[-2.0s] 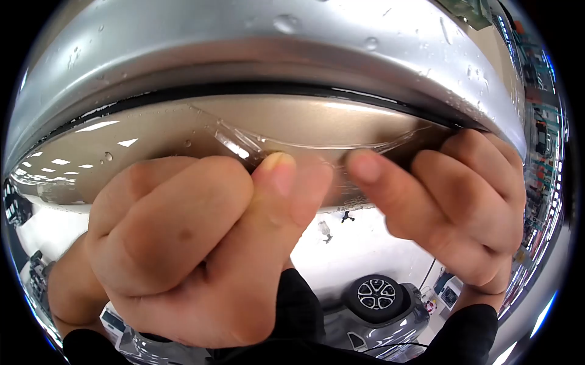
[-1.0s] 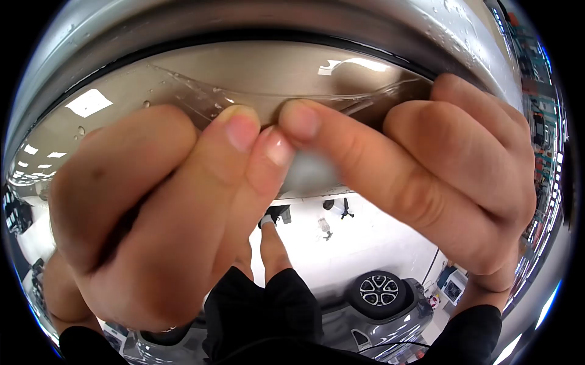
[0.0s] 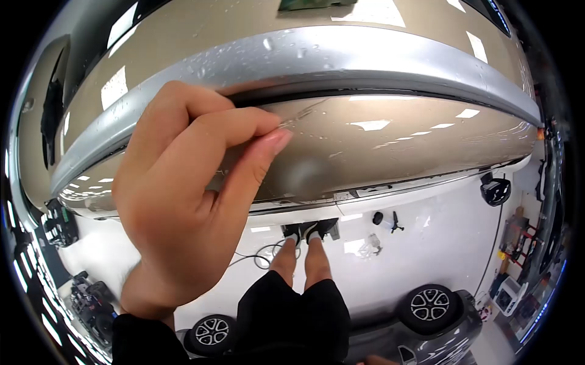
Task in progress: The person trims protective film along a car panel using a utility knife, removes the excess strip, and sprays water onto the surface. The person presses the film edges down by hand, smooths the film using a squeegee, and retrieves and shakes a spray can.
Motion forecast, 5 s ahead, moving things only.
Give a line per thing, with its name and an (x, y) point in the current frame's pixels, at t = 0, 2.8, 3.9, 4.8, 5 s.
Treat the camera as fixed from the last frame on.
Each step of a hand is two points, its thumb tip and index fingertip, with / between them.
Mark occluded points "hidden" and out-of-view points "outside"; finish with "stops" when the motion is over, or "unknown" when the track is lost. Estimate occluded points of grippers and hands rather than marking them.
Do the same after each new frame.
clear protective film: (292, 119) (279, 154) stops

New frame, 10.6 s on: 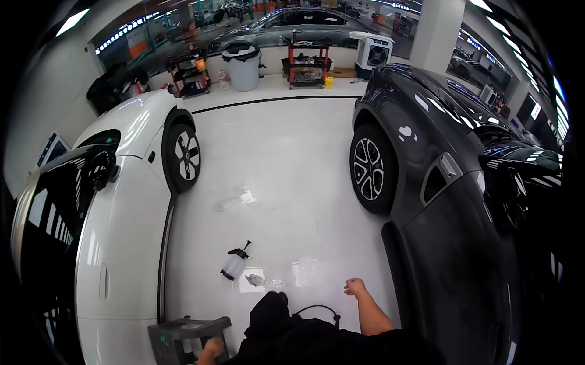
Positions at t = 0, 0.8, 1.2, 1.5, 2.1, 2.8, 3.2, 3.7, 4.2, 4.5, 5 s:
left hand: (222, 341)/(219, 339) (244, 141)/(243, 141) (266, 144)/(263, 148) (272, 135)/(269, 138) (293, 59)/(292, 60) (290, 82)/(289, 85) (275, 50)/(274, 52) (275, 72)/(277, 74) (220, 72)/(220, 74) (197, 74)/(197, 76) (201, 82)/(201, 83)
right hand: (346, 282)/(345, 283) (365, 201)/(372, 201) (364, 149)/(365, 149) (343, 90)/(346, 92) (348, 90)/(348, 91) (332, 58)/(332, 59) (303, 52)/(303, 53) (251, 50)/(251, 51) (224, 47)/(224, 48) (205, 55)/(206, 57) (192, 81)/(193, 79)

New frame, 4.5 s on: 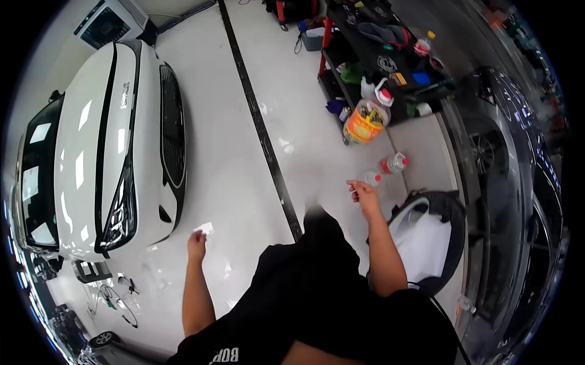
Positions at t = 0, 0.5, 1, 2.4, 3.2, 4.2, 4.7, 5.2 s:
lavender spray can: hidden (343, 107) (338, 107) outside outside outside outside (82, 335)
left hand: (204, 234)/(202, 232) (229, 221)/(228, 223) (241, 155)/(241, 156) outside outside outside outside (87, 334)/(82, 332)
right hand: (354, 179)/(349, 181) (324, 115)/(334, 111) (341, 106)/(342, 105) outside outside (120, 357)/(119, 354) (93, 328)/(93, 321) (86, 336)/(80, 327)

